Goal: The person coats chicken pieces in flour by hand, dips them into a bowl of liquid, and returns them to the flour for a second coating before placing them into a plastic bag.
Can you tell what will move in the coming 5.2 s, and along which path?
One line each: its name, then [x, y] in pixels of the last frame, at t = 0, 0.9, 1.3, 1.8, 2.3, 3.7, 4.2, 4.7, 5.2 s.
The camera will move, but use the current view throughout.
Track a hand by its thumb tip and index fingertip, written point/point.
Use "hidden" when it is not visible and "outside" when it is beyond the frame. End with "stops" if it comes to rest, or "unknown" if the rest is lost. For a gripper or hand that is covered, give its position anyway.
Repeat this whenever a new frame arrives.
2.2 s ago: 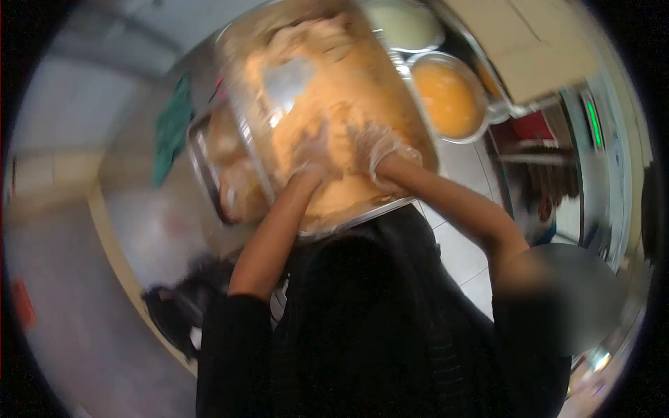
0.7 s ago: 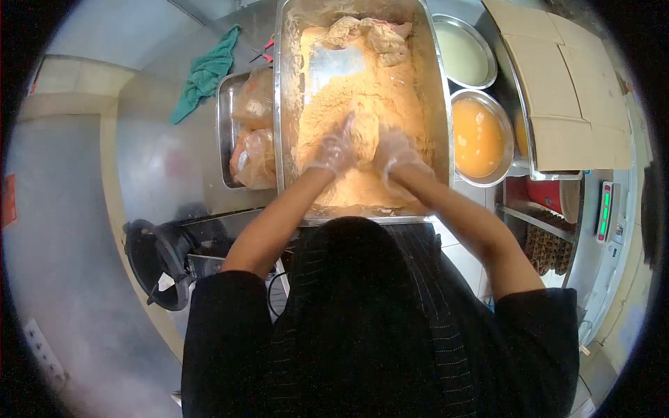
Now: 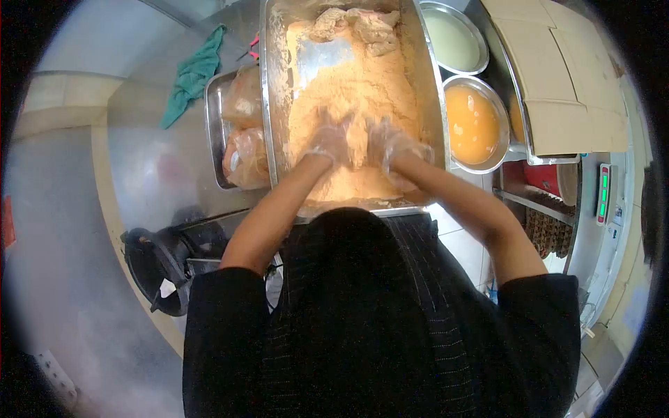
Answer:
breaded chicken pieces: [356, 138] [360, 117] [364, 137] [362, 119] [355, 121] [330, 119] [332, 118] [317, 83] [309, 36]
left hand: [346, 155]/[349, 103] [343, 126]/[340, 100] [348, 140]/[331, 99] [345, 120]/[332, 109] [341, 137]/[340, 101] [351, 148]/[333, 107] [330, 123]/[327, 115] [331, 75]/[305, 67] [333, 145]/[316, 134]
right hand: [375, 135]/[368, 114] [372, 140]/[377, 111] [376, 152]/[377, 130] [379, 148]/[376, 117] [371, 129]/[371, 107] [324, 37]/[319, 25] [382, 132]/[382, 112] [372, 74]/[382, 72] [422, 151]/[407, 142]

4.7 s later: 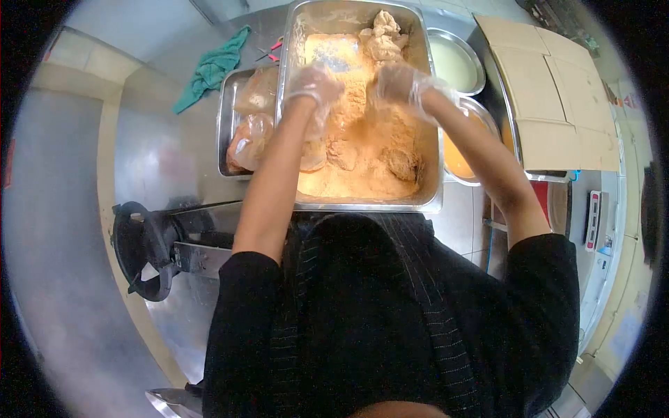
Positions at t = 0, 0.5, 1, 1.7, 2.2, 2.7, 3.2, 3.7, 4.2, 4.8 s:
breaded chicken pieces: [326, 92] [325, 49] stops
breaded chicken piece: [398, 164] [392, 160] [354, 106] hidden hidden hidden hidden hidden hidden hidden
breaded chicken piece: [343, 155] [343, 155] [343, 155] [339, 87] [335, 82] stops
bunch of floured chicken pieces: [384, 43] [384, 43] [384, 43] [384, 43] [381, 39] [376, 49] [371, 137] [358, 159] [371, 165] [336, 157]
floured chicken piece: hidden hidden hidden hidden hidden hidden [380, 31] [369, 39] [377, 66] [387, 168]
left hand: [342, 80]/[319, 71] [335, 144]/[320, 134] [336, 160]/[317, 146] [323, 88]/[307, 78] [339, 104]/[330, 93] [340, 106]/[331, 98] [325, 87]/[331, 92] [345, 134]/[337, 137] [355, 177]/[350, 163] [340, 153]/[332, 148]
right hand: [378, 85]/[387, 84] [417, 160]/[404, 150] [347, 121]/[347, 99] [343, 88]/[353, 82] [367, 38]/[379, 21] [369, 33]/[365, 22] [364, 114]/[360, 112] [372, 45]/[375, 31] [386, 51]/[390, 46] [398, 168]/[392, 169]

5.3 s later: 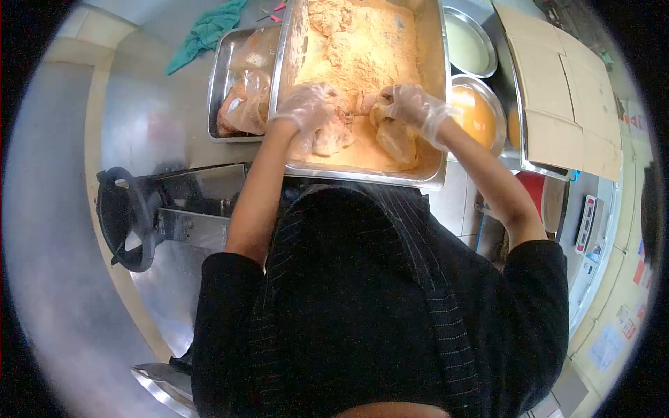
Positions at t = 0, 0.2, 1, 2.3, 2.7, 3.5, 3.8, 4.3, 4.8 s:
bunch of floured chicken pieces: [331, 127] [331, 135] [337, 134] [345, 116] [339, 110] [336, 96] [343, 109] [350, 104] [350, 102]
floured chicken piece: [393, 134] [384, 122] [399, 131] [399, 133] [402, 137] [401, 130] [433, 113] [486, 116] [462, 113]
left hand: [340, 118]/[328, 109] [352, 127]/[327, 117] [350, 143]/[338, 121] [350, 107]/[335, 103] [345, 113]/[328, 73] [346, 87]/[335, 81] [354, 98]/[343, 94] [364, 98]/[363, 90] [359, 98]/[355, 88]
right hand: [377, 107]/[388, 105] [374, 107]/[382, 99] [385, 121]/[384, 107] [386, 124]/[382, 113] [389, 136]/[385, 121] [394, 137]/[388, 131] [425, 109]/[422, 102] [486, 104]/[481, 99] [466, 112]/[462, 110]

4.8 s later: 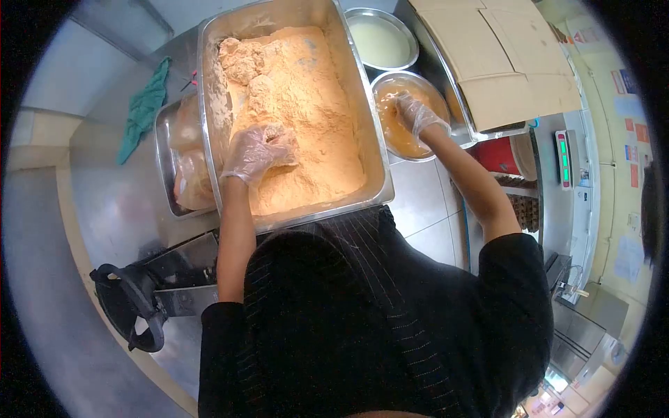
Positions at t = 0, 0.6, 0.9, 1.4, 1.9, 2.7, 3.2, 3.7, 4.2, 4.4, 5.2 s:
bunch of floured chicken pieces: [280, 148] [280, 148] [280, 148] [260, 127] [348, 54] [406, 110] [404, 114] [445, 92] [430, 109] [437, 99] [268, 164]
floured chicken piece: [397, 111] [414, 100] [420, 98] [409, 86] [283, 150] [299, 166] [294, 155] [299, 153] [303, 168] [306, 169] [318, 149]
left hand: [286, 142]/[280, 133] [287, 146]/[282, 129] [287, 141]/[283, 126] [264, 128]/[252, 113] [375, 66]/[355, 43] [417, 111]/[409, 104] [416, 107]/[405, 94] [455, 95]/[452, 85] [436, 111]/[432, 101] [441, 104]/[436, 89] [271, 86]/[251, 82]
right hand: [402, 107]/[398, 106] [423, 93]/[421, 82] [429, 93]/[425, 83] [419, 88]/[413, 62] [292, 163]/[290, 153] [311, 166]/[307, 157] [308, 166]/[308, 155] [317, 170]/[308, 153] [303, 166]/[305, 154] [308, 166]/[310, 158] [320, 69]/[325, 62]

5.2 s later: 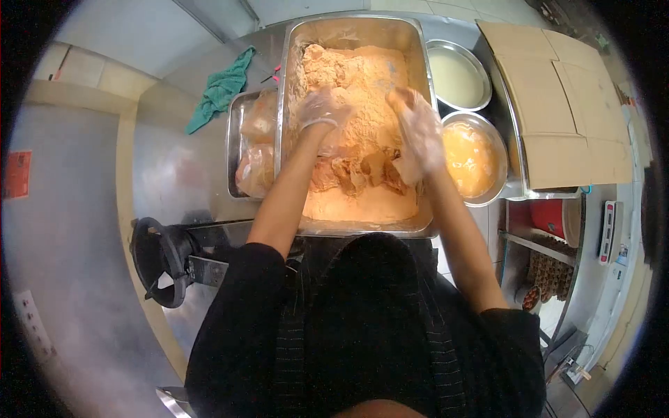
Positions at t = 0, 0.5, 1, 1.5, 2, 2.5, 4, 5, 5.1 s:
left hand: [349, 101]/[330, 93] [334, 60]/[309, 53] [221, 46]/[294, 14] [214, 51]/[269, 12] [208, 89]/[216, 59] [335, 72]/[280, 54] [306, 86]/[295, 69] [350, 138]/[341, 145] [354, 145]/[348, 151]
right hand: [397, 99]/[402, 92] [354, 109]/[355, 101] [339, 136]/[333, 130] [323, 118]/[323, 111] [350, 138]/[349, 135] [364, 135]/[368, 118] [348, 153]/[332, 147] [387, 148]/[387, 141] [381, 148]/[382, 139]

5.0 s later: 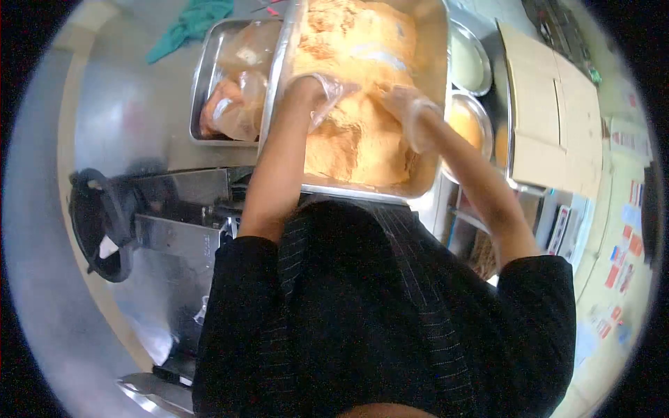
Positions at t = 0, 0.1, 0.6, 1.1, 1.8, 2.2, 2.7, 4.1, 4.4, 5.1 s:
bunch of floured chicken pieces: hidden hidden [352, 115] [352, 136] [344, 99] [350, 130] [356, 144] [353, 126] [353, 108] [358, 113]
left hand: [359, 88]/[341, 94] [355, 97]/[341, 102] [340, 127]/[334, 99] [336, 144]/[334, 98] [334, 88]/[330, 77] [325, 140]/[332, 98] [320, 148]/[328, 111] [323, 134]/[333, 96] [329, 114]/[332, 77] [341, 140]/[331, 106]
right hand: [383, 108]/[382, 101] [371, 106]/[372, 98] [365, 126]/[366, 114] [374, 145]/[373, 110] [352, 84]/[353, 82] [365, 120]/[360, 92] [377, 145]/[385, 139] [371, 130]/[376, 102] [365, 110]/[359, 104] [384, 119]/[382, 108]

